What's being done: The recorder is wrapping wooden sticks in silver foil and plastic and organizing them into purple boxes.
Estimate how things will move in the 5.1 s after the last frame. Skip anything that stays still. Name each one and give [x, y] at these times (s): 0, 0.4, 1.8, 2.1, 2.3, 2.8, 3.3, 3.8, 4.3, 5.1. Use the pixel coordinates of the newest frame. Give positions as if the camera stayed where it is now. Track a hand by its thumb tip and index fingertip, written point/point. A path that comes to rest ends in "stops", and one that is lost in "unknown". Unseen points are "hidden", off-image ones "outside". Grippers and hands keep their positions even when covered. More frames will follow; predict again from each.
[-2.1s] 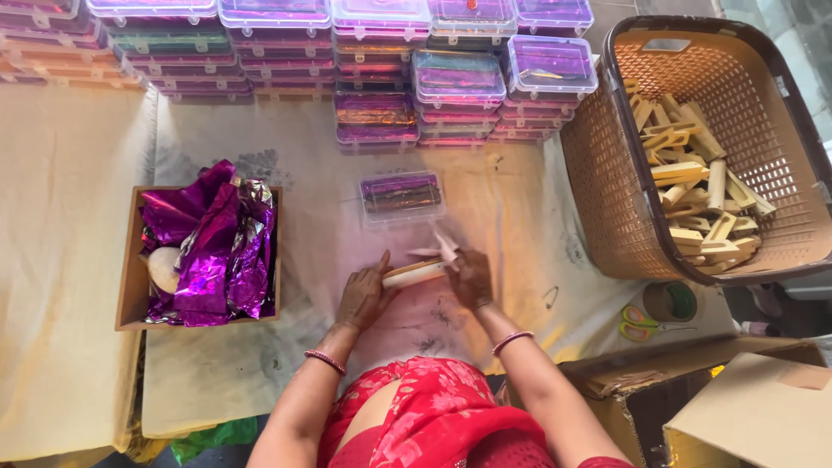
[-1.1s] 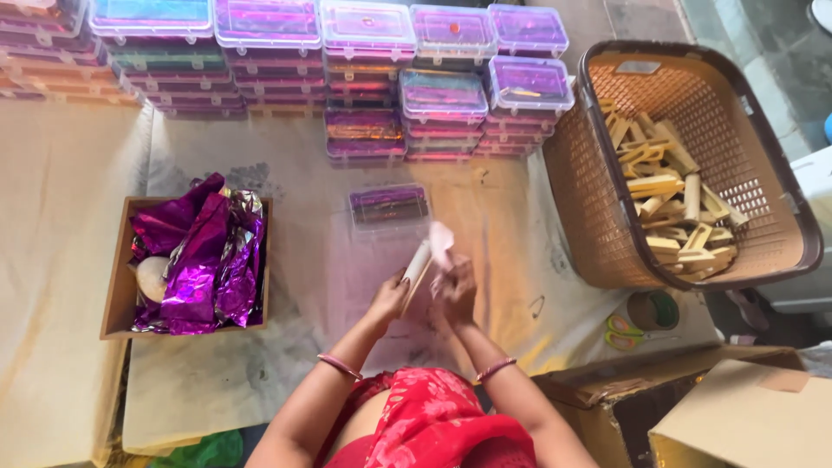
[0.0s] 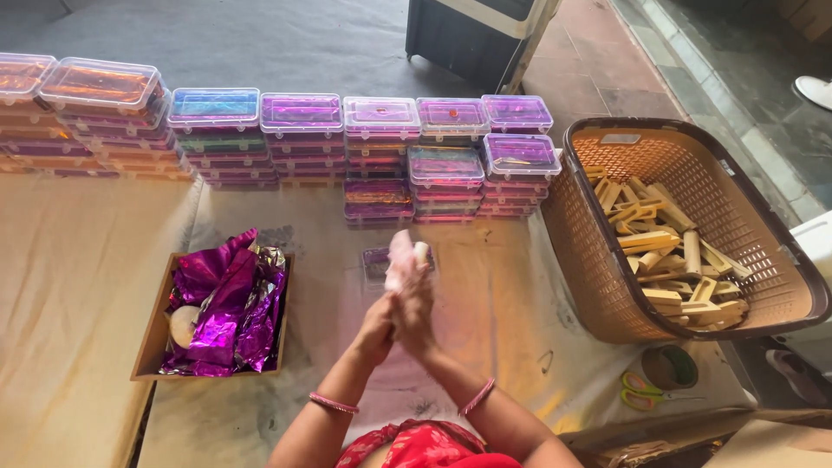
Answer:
pale wooden sticks: [416, 273] [409, 317] [409, 303] [410, 316] [403, 325] [388, 337] [414, 322] [405, 326] [392, 334] [392, 332]
pink wiping cloth: [400, 260] [409, 270] [417, 276] [440, 336] [423, 338] [414, 341] [373, 332] [440, 303] [390, 317] [398, 318]
left hand: [399, 297]/[410, 276] [404, 311]/[413, 289] [398, 301]/[414, 289] [403, 332]/[401, 305] [391, 343]/[394, 317] [376, 346]/[371, 333] [379, 340]/[373, 305] [390, 344]/[386, 322] [390, 343]/[378, 326] [383, 343]/[377, 327]
right hand: [399, 288]/[410, 259] [423, 273]/[423, 268] [405, 296]/[411, 269] [427, 294]/[426, 288] [407, 306]/[403, 288] [382, 341]/[376, 320] [383, 336]/[379, 317] [431, 304]/[431, 300] [397, 330]/[400, 313] [394, 341]/[386, 310]

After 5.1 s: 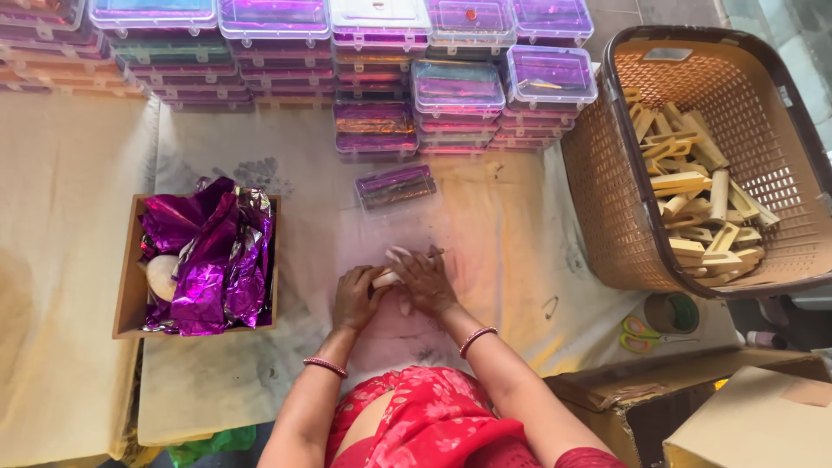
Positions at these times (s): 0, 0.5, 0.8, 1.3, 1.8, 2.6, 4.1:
pale wooden sticks: [395, 276] [407, 272] [422, 265] [405, 270] [395, 273] [412, 262] [403, 270]
pink wiping cloth: [402, 263] [446, 246] [393, 262] [427, 248] [409, 253] [454, 243] [393, 256]
left hand: [386, 286]/[379, 271] [394, 289]/[386, 271] [378, 292]/[376, 280] [390, 288]/[382, 270] [387, 287]/[379, 270] [407, 278]/[405, 260] [390, 275]/[402, 275]
right hand: [397, 286]/[389, 254] [442, 248]/[436, 233] [380, 289]/[378, 262] [418, 272]/[413, 248] [405, 279]/[397, 254] [449, 252]/[444, 236] [388, 274]/[384, 253]

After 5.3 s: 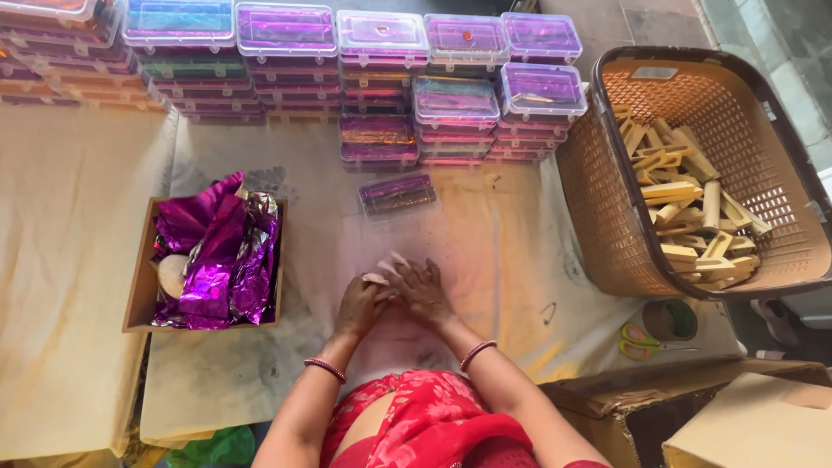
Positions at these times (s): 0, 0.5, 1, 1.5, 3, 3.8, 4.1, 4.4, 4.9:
pale wooden sticks: [394, 289] [404, 284] [393, 291] [410, 276] [413, 283] [423, 265] [407, 233] [385, 266] [373, 261]
pink wiping cloth: [386, 272] [424, 249] [398, 270] [371, 283] [429, 237] [436, 225] [410, 268] [403, 285] [398, 286]
left hand: [391, 302]/[387, 293] [393, 301]/[384, 280] [388, 300]/[380, 283] [384, 299]/[375, 286] [404, 274]/[417, 278] [419, 273]/[423, 253] [402, 250]/[393, 225] [375, 239]/[355, 217] [365, 236]/[336, 216]
right hand: [393, 295]/[385, 266] [424, 256]/[425, 250] [406, 285]/[394, 260] [382, 286]/[378, 261] [430, 250]/[427, 234] [450, 228]/[437, 229] [409, 265]/[402, 254] [385, 299]/[391, 261] [385, 301]/[386, 264]

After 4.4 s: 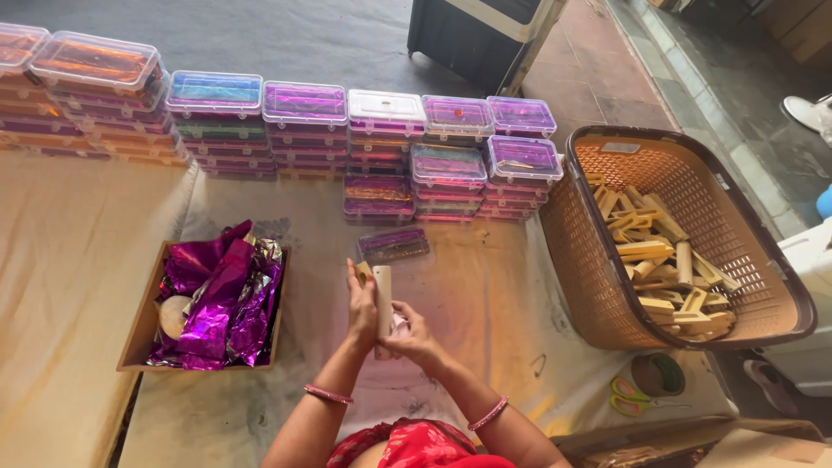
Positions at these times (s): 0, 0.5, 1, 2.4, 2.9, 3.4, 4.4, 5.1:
pale wooden sticks: [382, 306] [371, 299] [381, 296] [409, 299] [406, 298] [419, 312] [389, 325] [386, 323]
pink wiping cloth: [399, 324] [394, 323] [419, 278] [467, 280] [467, 280] [467, 280] [445, 285] [458, 295]
left hand: [374, 279]/[356, 260] [365, 275]/[340, 257] [328, 272]/[354, 274] [393, 302]/[403, 294] [380, 294]/[401, 295] [412, 326]/[421, 308] [376, 341]/[373, 311] [333, 317]/[325, 298]
right hand: [382, 336]/[388, 302] [382, 336]/[384, 302] [426, 293]/[423, 277] [421, 288]/[429, 272] [404, 319]/[390, 307] [445, 277]/[435, 270] [448, 302]/[446, 286] [401, 330]/[395, 311]

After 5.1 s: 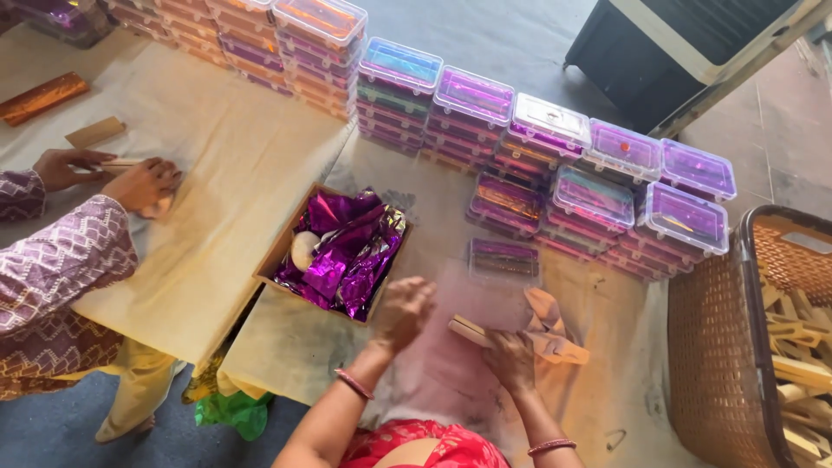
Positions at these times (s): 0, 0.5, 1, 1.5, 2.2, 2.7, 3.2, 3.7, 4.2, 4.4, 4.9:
pale wooden sticks: [476, 333] [483, 343] [483, 343] [483, 343] [483, 343] [483, 343] [483, 343] [497, 344] [502, 342] [496, 344] [547, 344]
purple and silver foil sheet: [378, 252] [378, 252] [384, 237] [393, 234] [390, 247] [458, 309] [462, 317] [449, 319] stops
left hand: [435, 307]/[434, 287] [385, 276]/[372, 242] [363, 271]/[362, 258] [378, 274]/[364, 245] [387, 282]/[367, 246] [428, 300]/[419, 273] [432, 288]/[426, 277] [428, 299]/[433, 289] [460, 340]/[459, 312] stops
right hand: [486, 346]/[487, 326] [403, 282]/[397, 272] [392, 266]/[387, 264] [387, 268]/[381, 264] [408, 269]/[406, 264] [483, 321]/[486, 316] [498, 353]/[514, 324] [512, 349]/[516, 331] [517, 354]/[521, 344] [503, 369]/[509, 347] [544, 372]/[556, 345]

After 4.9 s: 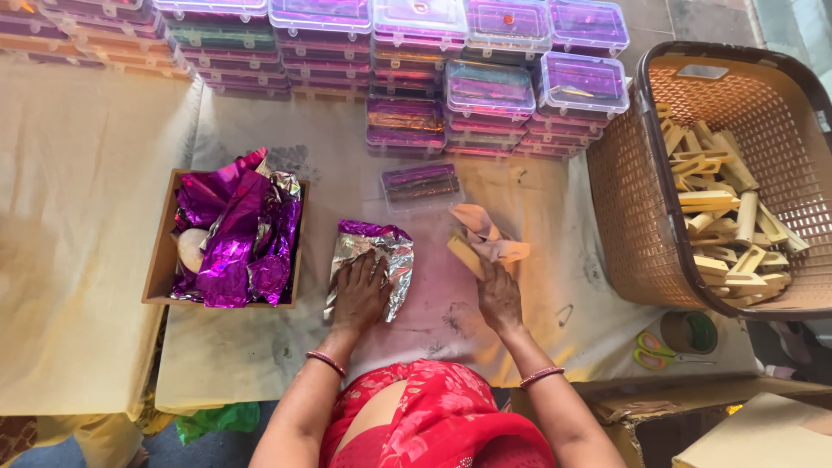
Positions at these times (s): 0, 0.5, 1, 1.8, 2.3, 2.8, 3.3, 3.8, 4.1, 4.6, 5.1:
pale wooden sticks: [471, 256] [390, 273] [385, 278] [403, 306] [407, 308] hidden hidden hidden hidden hidden hidden
purple and silver foil sheet: [374, 264] [396, 272] [396, 279] [397, 281] [398, 276] [399, 267] [395, 269] [390, 270] [393, 264] [398, 271] [402, 273]
left hand: [393, 286]/[383, 259] [399, 303]/[398, 288] [388, 304]/[387, 297] [389, 319]/[390, 301] [389, 329]/[390, 306] [386, 286]/[383, 286] [386, 283]/[379, 283] [381, 284]/[372, 270] [394, 290]/[386, 283] [396, 308]/[392, 293] [399, 323]/[396, 307]
right hand: [477, 281]/[480, 253] [412, 289]/[409, 272] [403, 295]/[401, 281] [416, 329]/[410, 290] [434, 321]/[438, 313] [436, 289]/[439, 286] [419, 299]/[403, 288] [409, 300]/[397, 284] [411, 301]/[400, 285] [418, 252]/[412, 246] [421, 227]/[402, 237]

